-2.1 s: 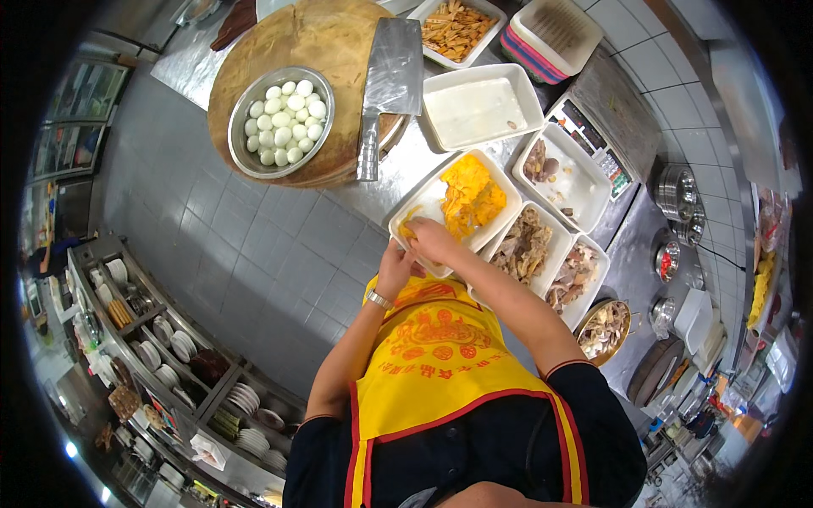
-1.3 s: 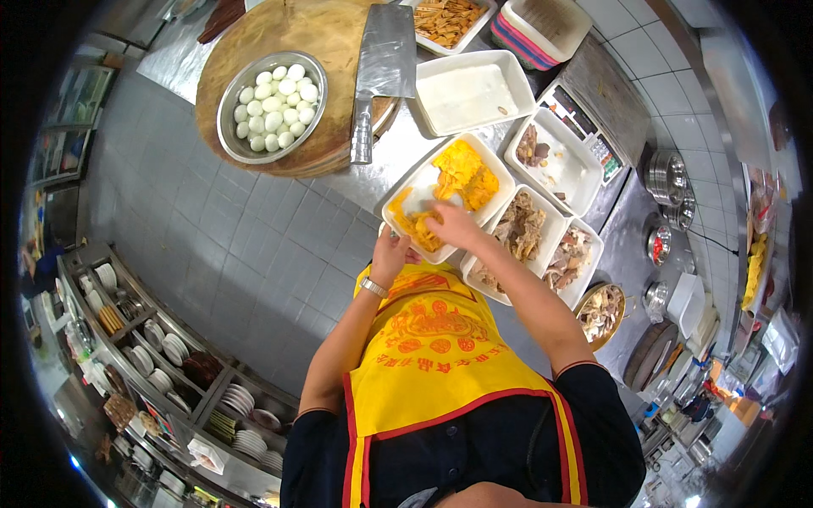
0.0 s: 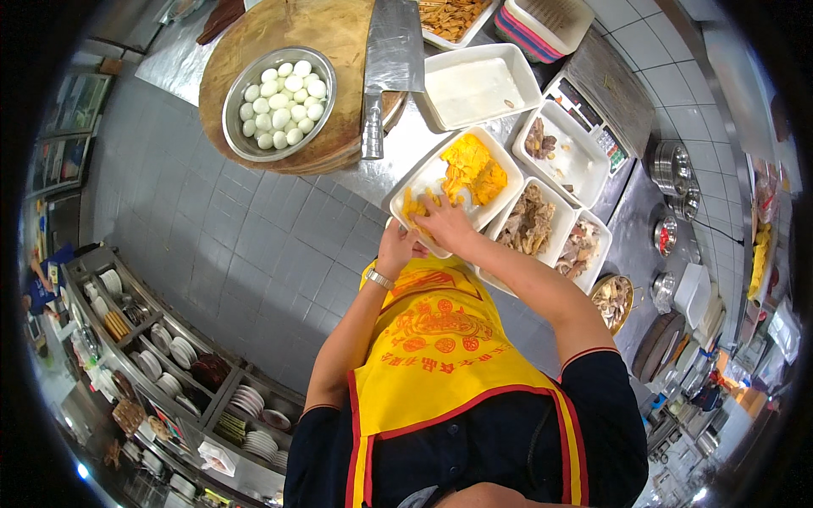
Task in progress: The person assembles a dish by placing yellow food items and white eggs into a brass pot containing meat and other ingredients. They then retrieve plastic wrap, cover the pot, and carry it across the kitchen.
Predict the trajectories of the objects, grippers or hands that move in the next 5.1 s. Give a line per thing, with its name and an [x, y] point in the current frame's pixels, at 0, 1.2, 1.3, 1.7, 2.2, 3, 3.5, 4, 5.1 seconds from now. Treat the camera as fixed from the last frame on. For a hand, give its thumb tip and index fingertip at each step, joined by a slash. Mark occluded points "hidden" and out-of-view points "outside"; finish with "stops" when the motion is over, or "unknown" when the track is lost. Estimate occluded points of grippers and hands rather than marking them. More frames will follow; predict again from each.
handful of yellow food slices: [422, 207] [559, 254] [595, 289] [608, 304] [606, 308] [614, 310] stops
left hand: [417, 229]/[413, 217] [406, 230]/[402, 213] [459, 246]/[455, 224] [601, 307]/[605, 293] [596, 306]/[601, 307] [509, 287]/[519, 273] [397, 227]/[396, 224] [414, 229]/[409, 231] [413, 231]/[411, 232]
right hand: [431, 229]/[414, 216] [542, 272]/[549, 240] [580, 300]/[591, 275] [600, 313]/[615, 298] [604, 316]/[610, 307] [615, 317]/[616, 310] [492, 235]/[484, 222] [447, 209]/[444, 195] [439, 205]/[433, 194]

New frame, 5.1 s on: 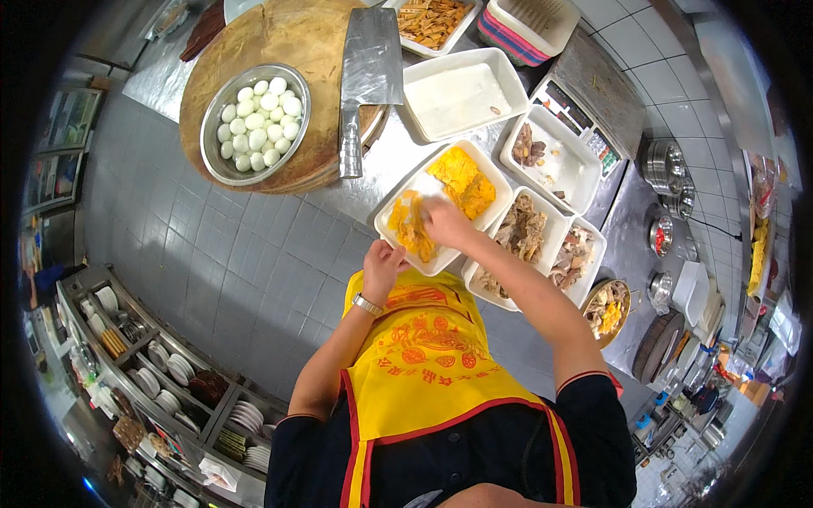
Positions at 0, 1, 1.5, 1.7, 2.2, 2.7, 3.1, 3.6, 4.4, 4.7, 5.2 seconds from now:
handful of yellow food slices: [412, 226] [413, 234] [404, 238] [406, 245] [474, 235] [607, 316] stops
left hand: [401, 247]/[399, 247] [402, 246]/[402, 242] [401, 245]/[402, 242] [397, 245]/[400, 244] [360, 254]/[361, 248] [553, 314]/[557, 303] [592, 323]/[607, 313] [595, 327]/[603, 323] [594, 324]/[604, 318] [595, 323]/[602, 316] [598, 318]/[601, 315]
right hand: [426, 219]/[420, 207] [412, 242]/[412, 230] [400, 240]/[398, 237] [397, 234]/[394, 233] [490, 220]/[478, 218] [613, 319]/[611, 314] [608, 324]/[613, 313] [601, 324]/[605, 319] [604, 318]/[607, 315] [601, 319]/[600, 317] [604, 328]/[606, 325]

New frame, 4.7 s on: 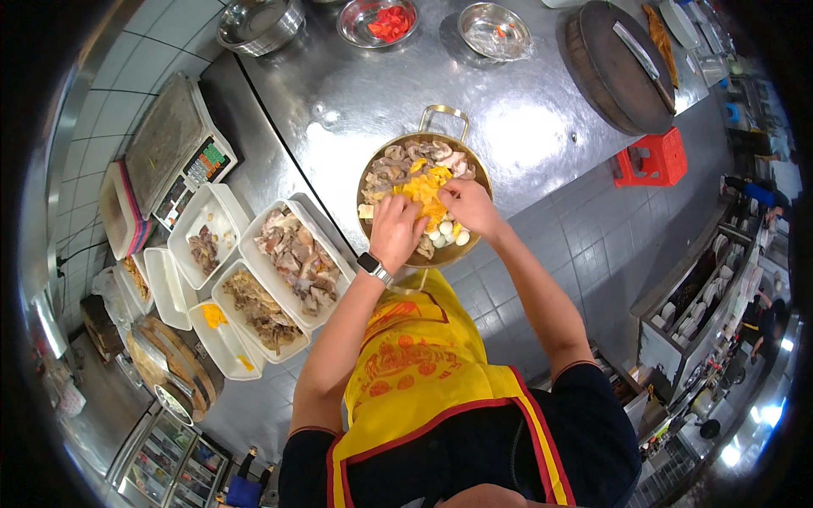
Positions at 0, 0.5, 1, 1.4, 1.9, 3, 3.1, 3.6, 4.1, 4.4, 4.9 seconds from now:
left hand: [423, 222]/[419, 207] [417, 217]/[416, 208] [406, 222]/[407, 209] [431, 219]/[429, 217] [406, 211]/[399, 201] [414, 192]/[422, 180] [411, 197]/[418, 183] [406, 221]/[408, 205] [402, 239]/[369, 203] [429, 225]/[387, 188] [364, 287]/[321, 263]
right hand: [442, 195]/[444, 190] [450, 205]/[450, 195] [438, 229]/[440, 218] [440, 229]/[447, 223] [453, 208]/[453, 200] [457, 192]/[458, 190] [452, 188]/[452, 187] [458, 197]/[452, 189] [453, 198]/[448, 189] [484, 216]/[480, 208] [435, 203]/[425, 184]

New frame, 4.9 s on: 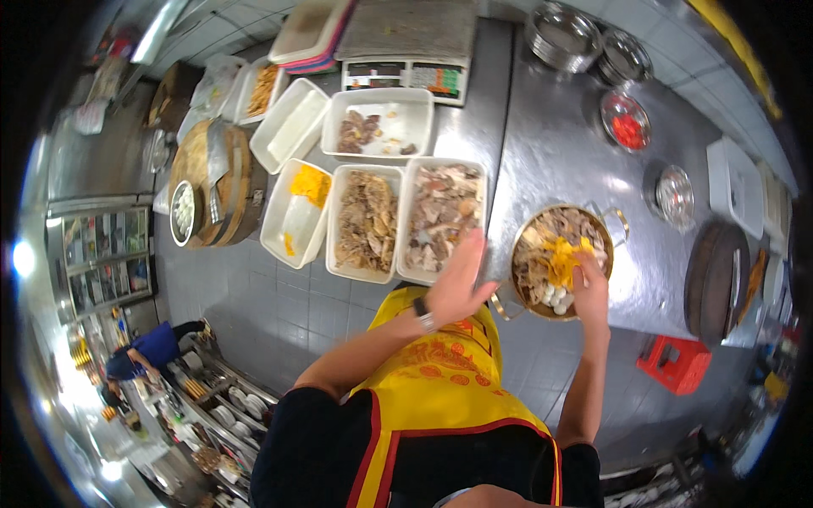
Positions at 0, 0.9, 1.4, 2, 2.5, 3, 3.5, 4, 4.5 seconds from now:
steel bowl of peeled white eggs: [183, 213] [174, 221] [158, 262] [143, 304] [129, 306] [115, 299] [108, 293] [106, 292] [102, 273]
glass refrigerator door: [102, 236] [102, 236] [102, 236] [102, 236] [102, 236] [102, 236] [102, 236] [76, 269] [85, 224]
left hand: [490, 282]/[477, 236] [196, 233]/[199, 226] [186, 274]/[186, 262] [165, 316]/[166, 309] [147, 313]/[148, 312] [129, 304]/[130, 303] [120, 299]/[120, 298] [116, 296]/[116, 295] [111, 279]/[113, 276]
right hand: [579, 270]/[580, 253] [332, 261]/[332, 248] [234, 256]/[238, 249] [180, 261]/[181, 260] [153, 265]/[155, 267] [172, 223]/[172, 222] [133, 239]/[135, 238] [99, 260]/[98, 259] [101, 252]/[101, 252]

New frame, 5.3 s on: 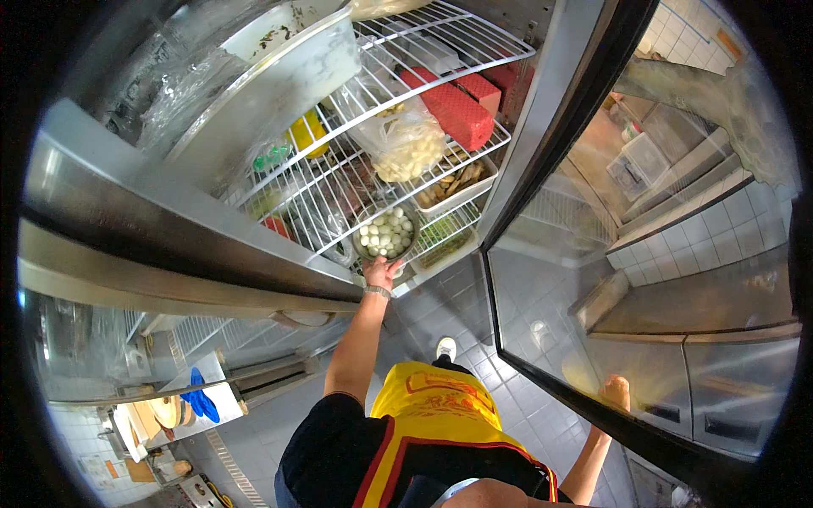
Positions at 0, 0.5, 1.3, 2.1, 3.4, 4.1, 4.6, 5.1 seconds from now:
steel bowl of peeled white eggs: [385, 232] [384, 216] [353, 265] hidden hidden hidden hidden hidden
glass refrigerator door: [642, 260] [642, 263] [614, 258] [495, 291] hidden hidden hidden hidden
left hand: [384, 256]/[379, 251] [380, 237]/[376, 231] [346, 372]/[355, 356] [410, 380]/[416, 355] [513, 496]/[526, 486] [468, 458]/[480, 446] [499, 490]/[508, 479] outside
right hand: [622, 391]/[617, 382] [618, 396]/[616, 391] [532, 390]/[528, 384] [488, 483]/[491, 476] outside outside/[465, 505] outside outside

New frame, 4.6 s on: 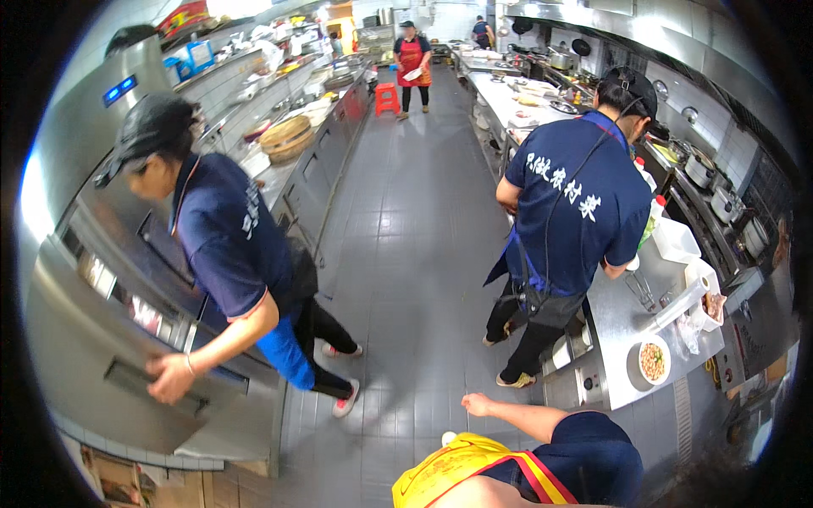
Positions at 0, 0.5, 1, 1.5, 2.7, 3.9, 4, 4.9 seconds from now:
blue-gray cloth: hidden hidden hidden hidden [499, 62] [499, 62] [499, 62] [481, 65]
left hand: [375, 489]/[364, 486] [370, 350]/[367, 348] [375, 218]/[374, 217] [377, 190]/[374, 193] [417, 89]/[417, 89] [454, 75]/[453, 76] [453, 77]/[452, 78] [478, 63]/[480, 65]
right hand: [465, 407]/[460, 405] [416, 318]/[412, 318] [443, 237]/[441, 240] [459, 167]/[459, 169] [460, 91]/[460, 94] [492, 69]/[493, 71] [495, 68]/[496, 70] [480, 64]/[479, 67]

